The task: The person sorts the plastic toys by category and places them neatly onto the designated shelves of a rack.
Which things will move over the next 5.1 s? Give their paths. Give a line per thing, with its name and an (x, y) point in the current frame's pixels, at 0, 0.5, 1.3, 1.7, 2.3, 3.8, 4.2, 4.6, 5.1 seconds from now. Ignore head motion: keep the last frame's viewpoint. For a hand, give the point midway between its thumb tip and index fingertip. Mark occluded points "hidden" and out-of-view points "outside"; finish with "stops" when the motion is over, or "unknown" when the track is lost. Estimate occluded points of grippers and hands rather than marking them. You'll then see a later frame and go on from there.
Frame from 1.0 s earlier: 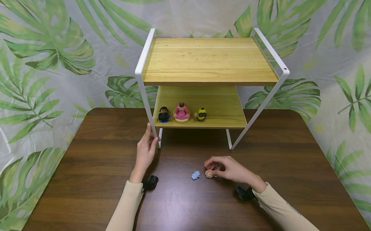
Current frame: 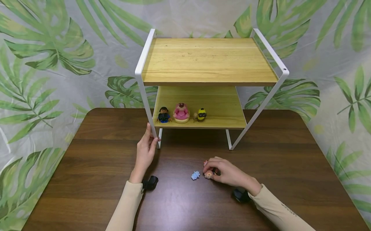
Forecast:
peach round-headed toy figurine: (209, 175) (209, 175) (207, 169) (207, 166) (208, 161) (213, 148) (215, 145) (217, 141) (219, 135)
right hand: (208, 173) (208, 174) (208, 168) (207, 164) (210, 159) (215, 148) (217, 145) (219, 141) (221, 135)

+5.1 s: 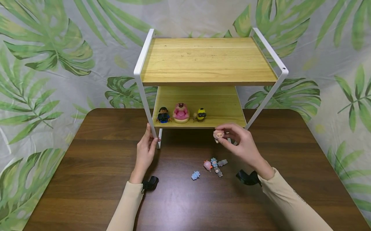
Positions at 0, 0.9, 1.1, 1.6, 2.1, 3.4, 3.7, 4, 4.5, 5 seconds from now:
peach round-headed toy figurine: (219, 135) (220, 123) (219, 121) (218, 118) stops
right hand: (220, 134) (221, 124) (220, 121) (220, 117) (218, 115) (219, 115) (223, 116) (226, 119) (227, 129) (223, 137)

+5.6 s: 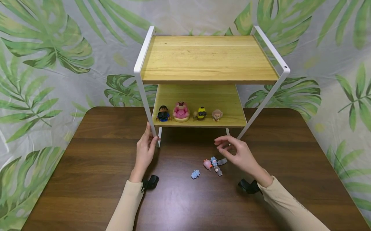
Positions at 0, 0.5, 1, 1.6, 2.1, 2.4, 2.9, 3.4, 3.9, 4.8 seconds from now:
small gray and white toy figurine: (219, 171) (219, 171) (219, 171) (217, 170) (216, 169) (217, 168) (218, 162) (219, 159) (221, 150) (225, 139)
right hand: (219, 146) (217, 158) (218, 165) (218, 168) (217, 169) (218, 167) (219, 162) (220, 158) (223, 150) (227, 139)

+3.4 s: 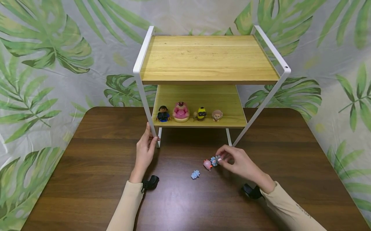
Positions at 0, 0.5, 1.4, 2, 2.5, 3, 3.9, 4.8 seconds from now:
small gray and white toy figurine: (219, 159) (222, 151) (225, 140) (229, 132) (231, 125) (230, 121) (230, 117) (230, 116)
right hand: (220, 158) (223, 151) (227, 139) (230, 131) (232, 124) (232, 120) (231, 115) (230, 114)

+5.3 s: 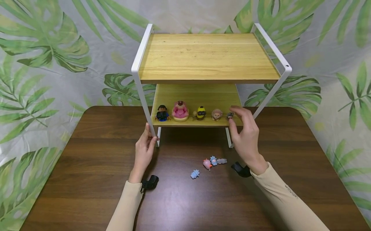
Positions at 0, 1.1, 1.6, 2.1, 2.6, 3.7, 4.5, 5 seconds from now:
right hand: (232, 113) (222, 138) (220, 151) (219, 155) (217, 158) (214, 160) (216, 155) (214, 153)

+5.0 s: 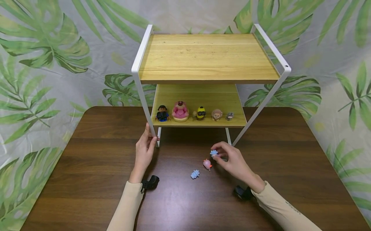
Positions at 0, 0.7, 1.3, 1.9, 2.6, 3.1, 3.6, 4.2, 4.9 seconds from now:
light blue toy figurine: (214, 153) (211, 151) (209, 148) (207, 141) (203, 134) (202, 127) (201, 118) (199, 105) (189, 88)
right hand: (214, 154) (213, 151) (211, 148) (208, 141) (205, 134) (203, 128) (204, 120) (201, 107) (192, 89)

